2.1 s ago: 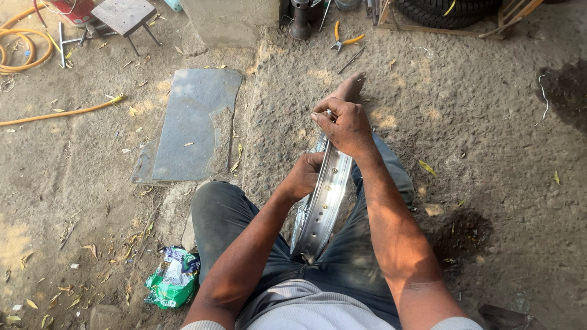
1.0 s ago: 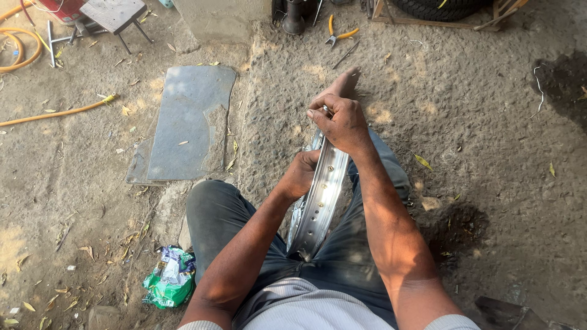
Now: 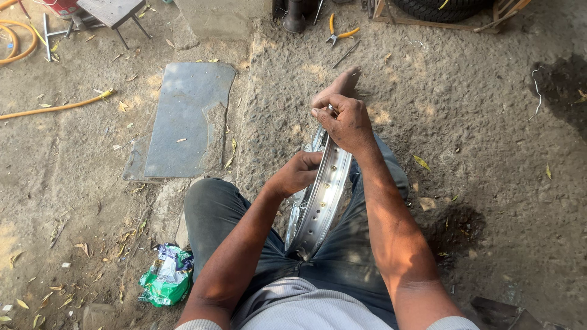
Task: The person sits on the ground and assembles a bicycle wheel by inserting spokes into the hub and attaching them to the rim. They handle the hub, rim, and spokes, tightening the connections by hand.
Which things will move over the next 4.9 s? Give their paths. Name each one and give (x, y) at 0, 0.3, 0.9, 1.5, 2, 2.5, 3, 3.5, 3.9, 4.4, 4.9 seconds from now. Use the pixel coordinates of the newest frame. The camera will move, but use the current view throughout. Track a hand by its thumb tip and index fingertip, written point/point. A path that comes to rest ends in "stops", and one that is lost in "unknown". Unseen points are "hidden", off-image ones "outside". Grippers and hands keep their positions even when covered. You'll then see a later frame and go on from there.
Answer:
silver metal wheel rim: (326, 185) (326, 186) (327, 185) (320, 177) (317, 174) (316, 166) (329, 162) (327, 163) (322, 167) (321, 154) (319, 162)
silver wheel hub with spokes: hidden hidden hidden hidden hidden hidden (350, 175) (346, 177) (340, 183) (335, 169) (301, 150)
handful of small metal spoke nipples: (329, 108) (329, 109) (331, 108) (341, 168) (334, 169) (329, 166) (444, 161) (428, 173) (415, 182) (356, 186) (352, 187)
left hand: (335, 175)/(340, 171) (334, 175)/(340, 170) (336, 175)/(338, 175) (325, 171)/(331, 171) (319, 166)/(325, 172) (316, 168)/(322, 169) (323, 168)/(338, 176) (323, 169)/(337, 173) (310, 162)/(313, 178) (316, 155)/(321, 153) (320, 155)/(319, 162)
right hand: (314, 111)/(318, 107) (314, 111)/(319, 108) (317, 110)/(320, 107) (327, 171)/(331, 159) (320, 163)/(325, 157) (317, 158)/(324, 153) (431, 158)/(434, 157) (423, 199)/(415, 201) (403, 176)/(400, 175) (347, 187)/(348, 184) (341, 185)/(338, 184)

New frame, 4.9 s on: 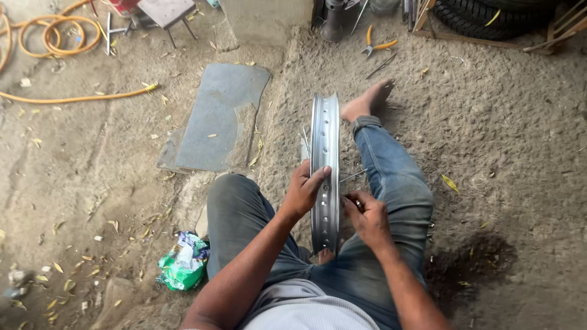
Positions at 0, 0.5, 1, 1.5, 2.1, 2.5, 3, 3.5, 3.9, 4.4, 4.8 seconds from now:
silver metal wheel rim: (326, 174) (327, 175) (325, 175) (326, 175) (310, 181) (312, 180) (318, 168) (358, 165) (353, 170) (356, 169) (359, 171)
silver wheel hub with spokes: (308, 159) (313, 157) hidden hidden hidden hidden hidden (335, 171) (332, 180) stops
handful of small metal spoke nipples: (357, 204) (333, 230) (334, 227) (332, 227) (318, 251) (317, 247) (316, 241) (309, 186) (311, 196) (313, 210) (306, 207)
left hand: (326, 167)/(326, 174) (331, 166)/(329, 174) (305, 157)/(318, 160) (311, 166)/(310, 167) (297, 154)/(310, 158) (293, 146)/(318, 153) (298, 143)/(318, 153) (307, 149)/(309, 160) (305, 159)/(308, 175) (306, 158)/(307, 175) (308, 157)/(313, 175)
right hand: (346, 200)/(344, 199) (315, 224)/(320, 220) (320, 219)/(322, 219) (319, 220)/(322, 224) (303, 245)/(309, 245) (301, 251)/(301, 241) (300, 236)/(306, 233) (290, 175)/(311, 185) (298, 185)/(315, 193) (300, 201)/(301, 197) (299, 205)/(292, 193)

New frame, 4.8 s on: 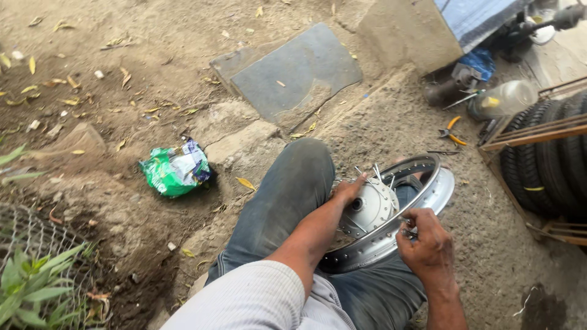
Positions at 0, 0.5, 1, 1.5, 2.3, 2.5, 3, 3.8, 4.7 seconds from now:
handful of small metal spoke nipples: (410, 233) (417, 225) (419, 230) (429, 235) (428, 240) (421, 236) (426, 243) stops
left hand: (364, 174)/(345, 186) (367, 174)/(354, 190) (368, 174)/(356, 189) (368, 173)/(359, 187) (365, 172)/(357, 185) (364, 173)/(355, 187) stops
right hand: (400, 225)/(406, 214) (411, 219)/(417, 210) (412, 231)/(420, 211) (417, 228)/(425, 221) (414, 223)/(417, 219) (409, 220)/(417, 220) (413, 225)/(422, 223) (410, 225)/(420, 225) (406, 224)/(418, 225)

